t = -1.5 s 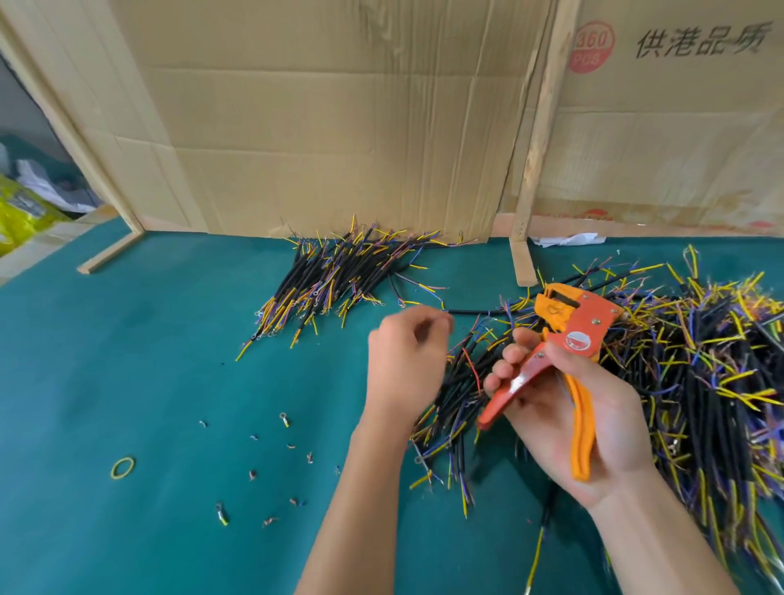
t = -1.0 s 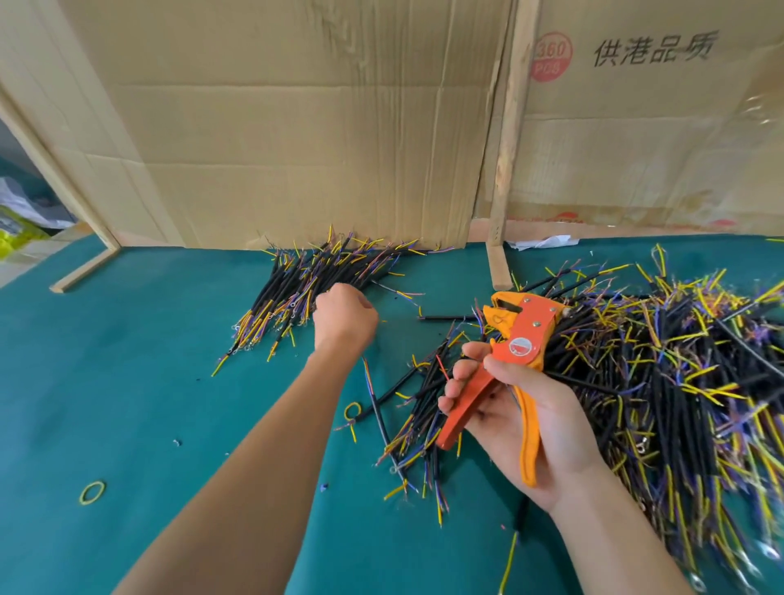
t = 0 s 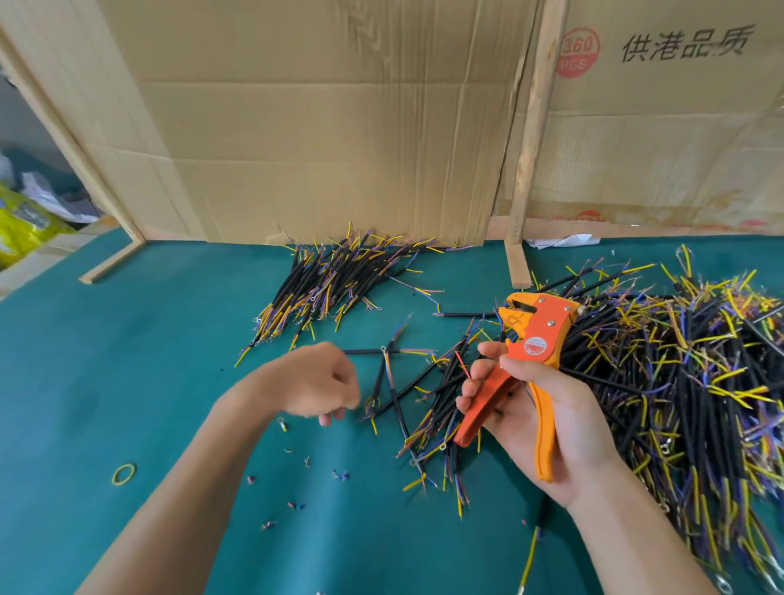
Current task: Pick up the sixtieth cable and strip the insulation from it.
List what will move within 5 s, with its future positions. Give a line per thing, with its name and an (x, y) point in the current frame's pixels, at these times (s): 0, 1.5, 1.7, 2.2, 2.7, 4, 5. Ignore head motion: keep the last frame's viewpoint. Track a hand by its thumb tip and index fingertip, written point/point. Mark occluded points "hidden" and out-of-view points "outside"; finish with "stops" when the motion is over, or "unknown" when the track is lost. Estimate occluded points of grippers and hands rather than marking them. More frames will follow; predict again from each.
orange wire stripper: (528, 361) (505, 372) (498, 372) (486, 376) (489, 377) (502, 377) (528, 359)
short black cable with colored wires: (363, 352) (407, 344) (396, 339) (407, 341) (412, 343) (410, 344) hidden
left hand: (347, 399)/(346, 412) (414, 336)/(420, 337) (400, 329)/(406, 329) (415, 331)/(421, 328) (422, 333)/(429, 329) (422, 333)/(435, 327) (393, 310)/(417, 271)
right hand: (496, 366)/(473, 349) (475, 393)/(442, 365) (469, 376)/(446, 362) (448, 401)/(431, 378) (437, 401)/(461, 407) (452, 391)/(479, 408) (487, 380)/(478, 360)

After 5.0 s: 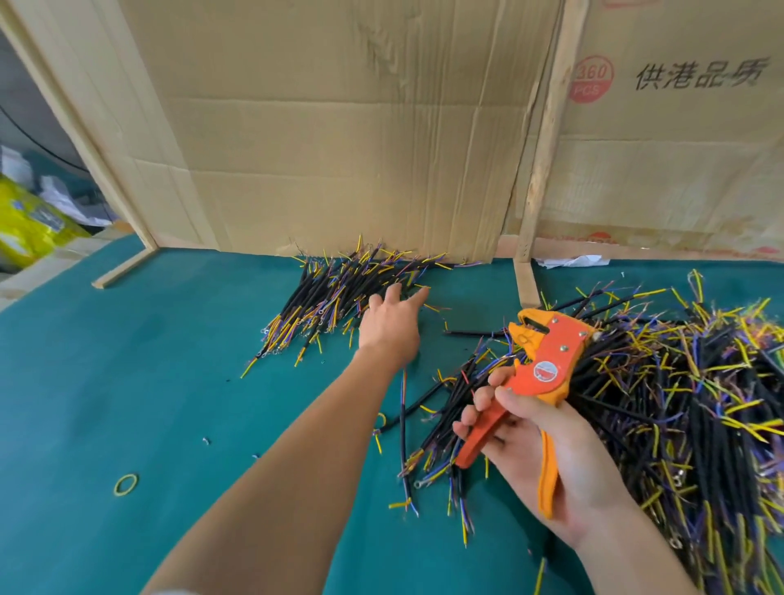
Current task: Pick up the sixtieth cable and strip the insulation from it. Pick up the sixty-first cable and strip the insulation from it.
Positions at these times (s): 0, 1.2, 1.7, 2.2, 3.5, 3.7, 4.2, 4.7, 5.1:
orange wire stripper: (538, 385) (528, 388) (506, 405) (512, 397) (514, 404) (517, 405) (513, 408) (519, 402) (554, 383)
short black cable with colored wires: (394, 307) (436, 361) (415, 365) (421, 365) (415, 371) (413, 370) (414, 372) (412, 374) (486, 362)
left hand: (399, 326)/(424, 288) (435, 358)/(443, 355) (416, 358)/(428, 354) (419, 358)/(431, 355) (420, 365)/(433, 362) (417, 364)/(431, 365) (417, 367)/(432, 365) (419, 368)/(432, 364) (479, 349)/(503, 350)
right hand: (496, 406)/(485, 383) (483, 405)/(468, 387) (471, 447)/(457, 428) (466, 403)/(507, 442) (478, 430)/(479, 429) (488, 444)/(475, 420) (491, 463)/(462, 426) (476, 410)/(517, 452) (529, 388)/(506, 383)

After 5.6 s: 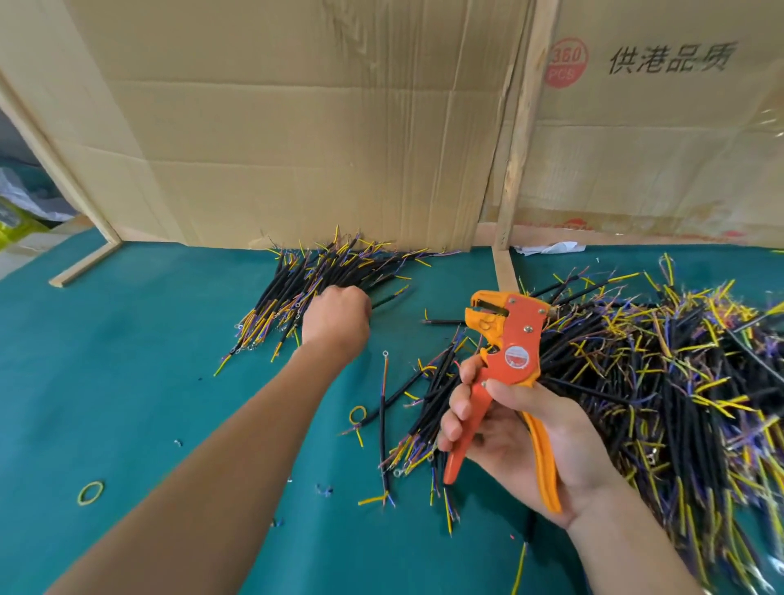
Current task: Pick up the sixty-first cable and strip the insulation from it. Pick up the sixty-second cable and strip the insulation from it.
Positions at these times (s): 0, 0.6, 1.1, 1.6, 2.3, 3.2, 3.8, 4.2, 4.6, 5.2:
orange wire stripper: (511, 372) (518, 373) (514, 374) (489, 385) (489, 384) (488, 386) (488, 390) (490, 391) (498, 383) (492, 391)
short black cable with colored wires: (377, 304) (381, 358) (402, 345) (388, 350) (389, 346) (391, 347) (393, 349) (395, 349) (403, 351) (403, 352)
left hand: (354, 316)/(366, 312) (385, 355)/(376, 350) (409, 338)/(419, 322) (399, 341)/(407, 334) (407, 330)/(409, 332) (417, 328)/(426, 325) (418, 332)/(429, 330) (419, 333)/(429, 331) (427, 337)/(432, 336) (423, 333)/(431, 353)
right hand: (482, 394)/(459, 377) (485, 391)/(460, 372) (479, 393)/(455, 376) (455, 413)/(436, 395) (452, 409)/(435, 393) (452, 439)/(432, 398) (440, 415)/(451, 415) (442, 415)/(454, 419) (446, 391)/(477, 415) (460, 429)/(445, 412)

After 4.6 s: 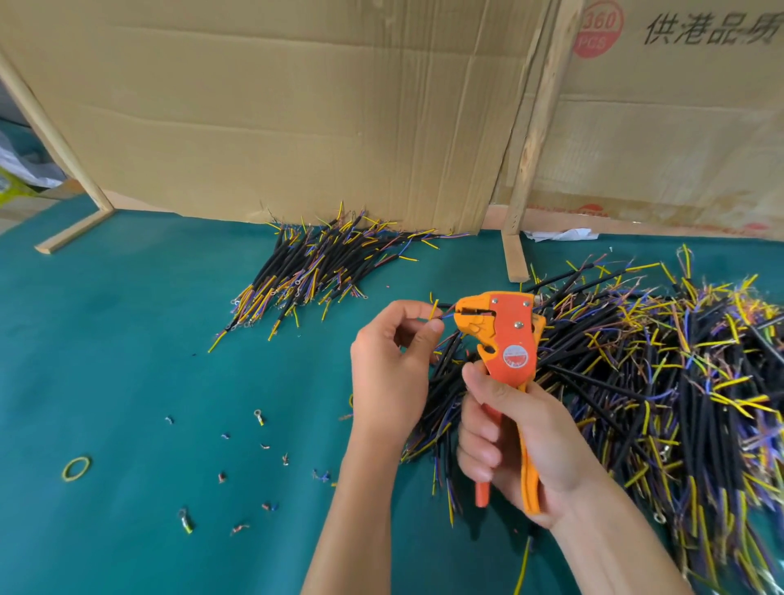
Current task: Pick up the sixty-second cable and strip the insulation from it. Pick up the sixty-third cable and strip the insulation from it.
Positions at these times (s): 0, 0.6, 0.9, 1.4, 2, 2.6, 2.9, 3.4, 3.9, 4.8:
orange wire stripper: (512, 372) (505, 380) (507, 381) (512, 381) (554, 360) (559, 358) (552, 361) (537, 363) (541, 362) (512, 365)
short black cable with colored wires: (409, 334) (410, 336) (409, 337) (408, 338) (462, 340) hidden hidden hidden hidden hidden
short black cable with colored wires: hidden hidden hidden hidden hidden (330, 270) (336, 296) (408, 362) (432, 349) (396, 327)
left hand: (434, 321)/(440, 320) (430, 317)/(438, 338) (433, 316)/(437, 339) (429, 320)/(433, 337) (444, 353)/(471, 335) (323, 292)/(324, 290) (331, 317)/(340, 321) (397, 343)/(394, 336) (430, 348)/(427, 338) (405, 318)/(417, 312)
right hand: (457, 378)/(486, 404) (470, 419)/(452, 399) (467, 414)/(460, 406) (468, 405)/(477, 413) (515, 364)/(507, 363) (524, 358)/(510, 346) (513, 366)/(500, 351) (492, 371)/(484, 357) (495, 367)/(486, 356) (485, 372)/(451, 352)

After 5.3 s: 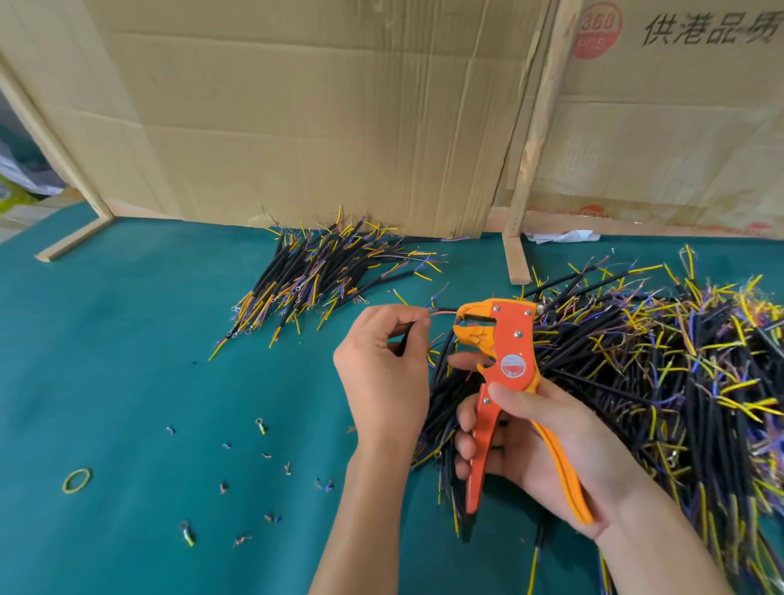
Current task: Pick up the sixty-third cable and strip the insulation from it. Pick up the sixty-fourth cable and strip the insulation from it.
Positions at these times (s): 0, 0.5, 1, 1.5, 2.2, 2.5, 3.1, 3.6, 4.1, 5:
orange wire stripper: (510, 380) (512, 382) (533, 368) (513, 379) (538, 370) (589, 361) (560, 363) (548, 361) (526, 369) (498, 387)
short black cable with colored wires: (403, 342) (410, 345) (403, 339) (410, 342) (454, 338) hidden hidden hidden hidden hidden
short black cable with colored wires: hidden hidden hidden hidden hidden hidden (342, 293) (435, 382) (451, 347) (380, 343)
left hand: (419, 321)/(426, 318) (427, 330)/(438, 327) (415, 320)/(426, 316) (429, 324)/(442, 319) (450, 342)/(478, 321) (395, 313)/(409, 294) (338, 301)/(342, 310) (380, 444)/(391, 448) (451, 343)/(467, 324) (390, 322)/(403, 317)
right hand: (478, 389)/(445, 363) (466, 415)/(466, 401) (493, 391)/(477, 372) (476, 420)/(459, 392) (497, 363)/(493, 372) (565, 357)/(543, 341) (536, 381)/(498, 357) (513, 376)/(468, 336) (485, 384)/(444, 339) (462, 419)/(427, 385)

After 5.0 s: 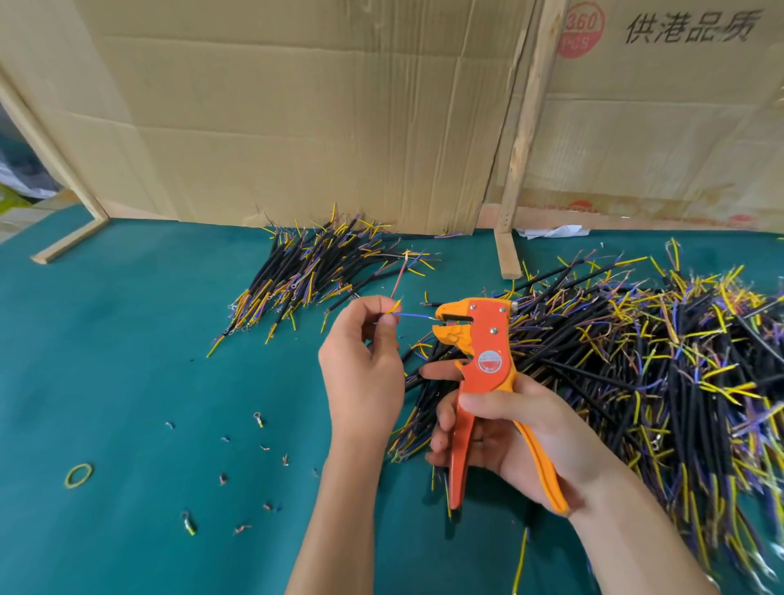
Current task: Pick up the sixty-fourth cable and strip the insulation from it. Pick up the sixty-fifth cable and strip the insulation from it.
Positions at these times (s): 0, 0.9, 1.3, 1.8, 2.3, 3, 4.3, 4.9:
orange wire stripper: (488, 375) (504, 367) (515, 356) (492, 367) (495, 373) (527, 351) (544, 348) (524, 353)
short black cable with colored wires: (374, 336) (387, 341) (380, 342) (374, 338) (381, 343) (393, 326) hidden hidden
short black cable with colored wires: hidden hidden hidden hidden hidden hidden (431, 353) (438, 332)
left hand: (384, 316)/(396, 310) (401, 325)/(415, 318) (404, 313)/(403, 316) (396, 313)/(409, 315) (400, 317)/(413, 327) (415, 314)/(418, 312) (412, 375)/(409, 374) (443, 331)/(452, 336)
right hand: (452, 405)/(420, 376) (449, 384)/(440, 376) (502, 373)/(466, 340) (472, 364)/(435, 350) (464, 410)/(430, 360) (488, 372)/(451, 342) (517, 364)/(473, 328) (496, 371)/(456, 325)

